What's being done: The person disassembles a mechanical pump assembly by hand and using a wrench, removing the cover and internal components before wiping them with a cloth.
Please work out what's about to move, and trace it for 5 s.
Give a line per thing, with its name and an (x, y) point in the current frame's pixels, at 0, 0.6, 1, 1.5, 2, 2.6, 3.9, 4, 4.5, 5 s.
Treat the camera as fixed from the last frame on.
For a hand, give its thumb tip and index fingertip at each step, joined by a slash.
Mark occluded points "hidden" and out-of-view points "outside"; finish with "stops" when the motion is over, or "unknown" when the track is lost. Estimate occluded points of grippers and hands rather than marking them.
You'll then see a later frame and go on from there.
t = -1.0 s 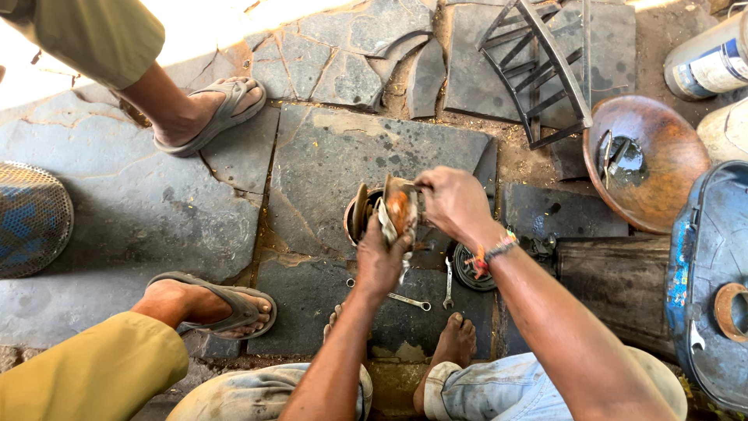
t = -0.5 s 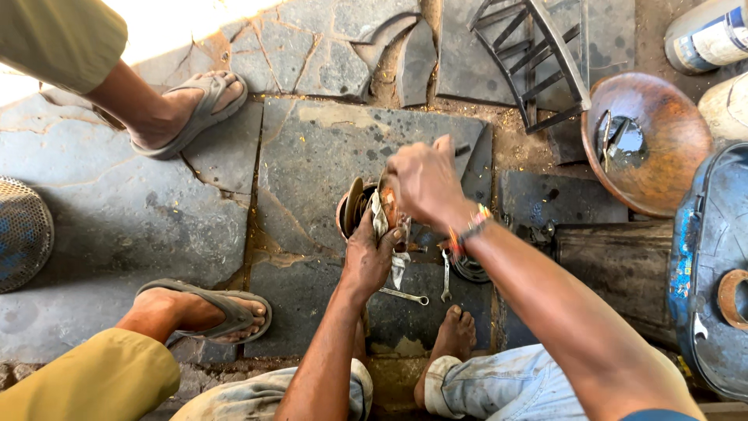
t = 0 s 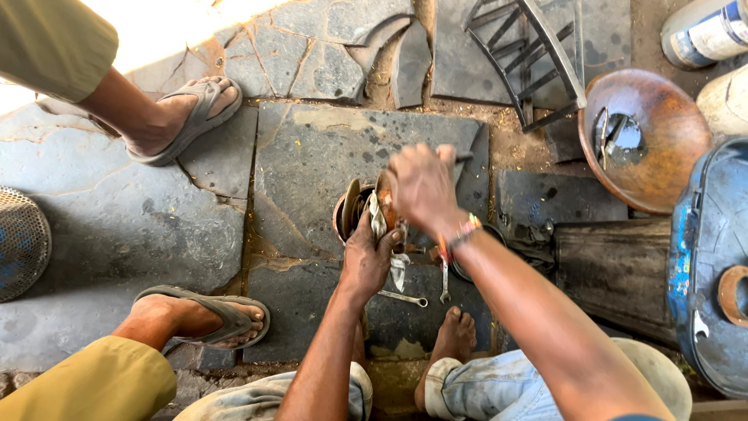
rusty metal pump assembly: (372, 208) (371, 209) (368, 209) (360, 213) (373, 214) (360, 220) (377, 227) stops
dirty white cloth rag: (379, 218) (379, 220) (381, 218) (381, 219) (373, 219) (353, 233) (357, 230) (357, 223) stops
thin metal scraper blade: (460, 158) (458, 150) (452, 140) (445, 161) (447, 168) (449, 176) (407, 214) (404, 216) hidden hidden
left hand: (396, 233)/(383, 207) (396, 232)/(385, 209) (397, 233)/(386, 209) (397, 234)/(385, 210) (384, 233)/(382, 217) (371, 243)/(380, 248) (372, 241)/(382, 244) stops
right hand: (383, 176)/(391, 187) (390, 170)/(395, 171) (399, 165)/(399, 180) (392, 180)/(393, 195) (399, 184)/(402, 187) (391, 199)/(394, 211) (414, 254)/(403, 248) (414, 220)/(408, 216) (409, 203)/(407, 207) (397, 230)/(392, 231)

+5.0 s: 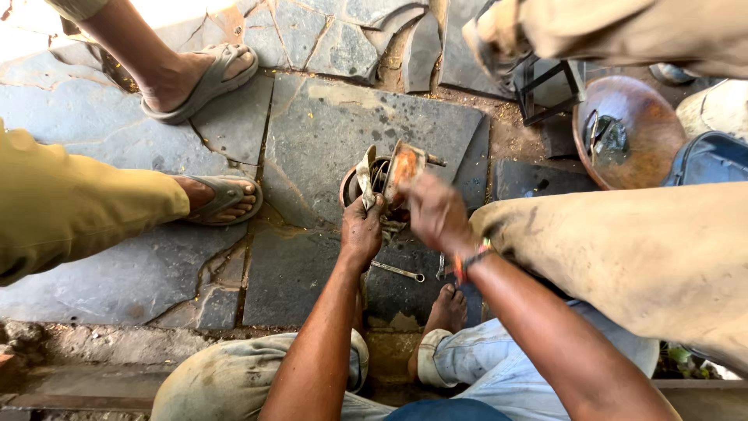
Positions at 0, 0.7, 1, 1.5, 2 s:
dirty white cloth rag: (366, 181) (364, 193) (370, 188) (361, 209) (387, 259)
thin metal scraper blade: hidden (432, 215) (417, 198) (396, 173) (418, 180)
left hand: (381, 196)/(389, 200) (382, 203)/(385, 205) (376, 217)/(375, 206) (386, 228)/(358, 194) (388, 200)/(385, 190)
right hand: (408, 180)/(402, 182) (436, 216)/(432, 205) (415, 188)/(420, 180) (387, 188)/(394, 171) (404, 193)/(402, 177)

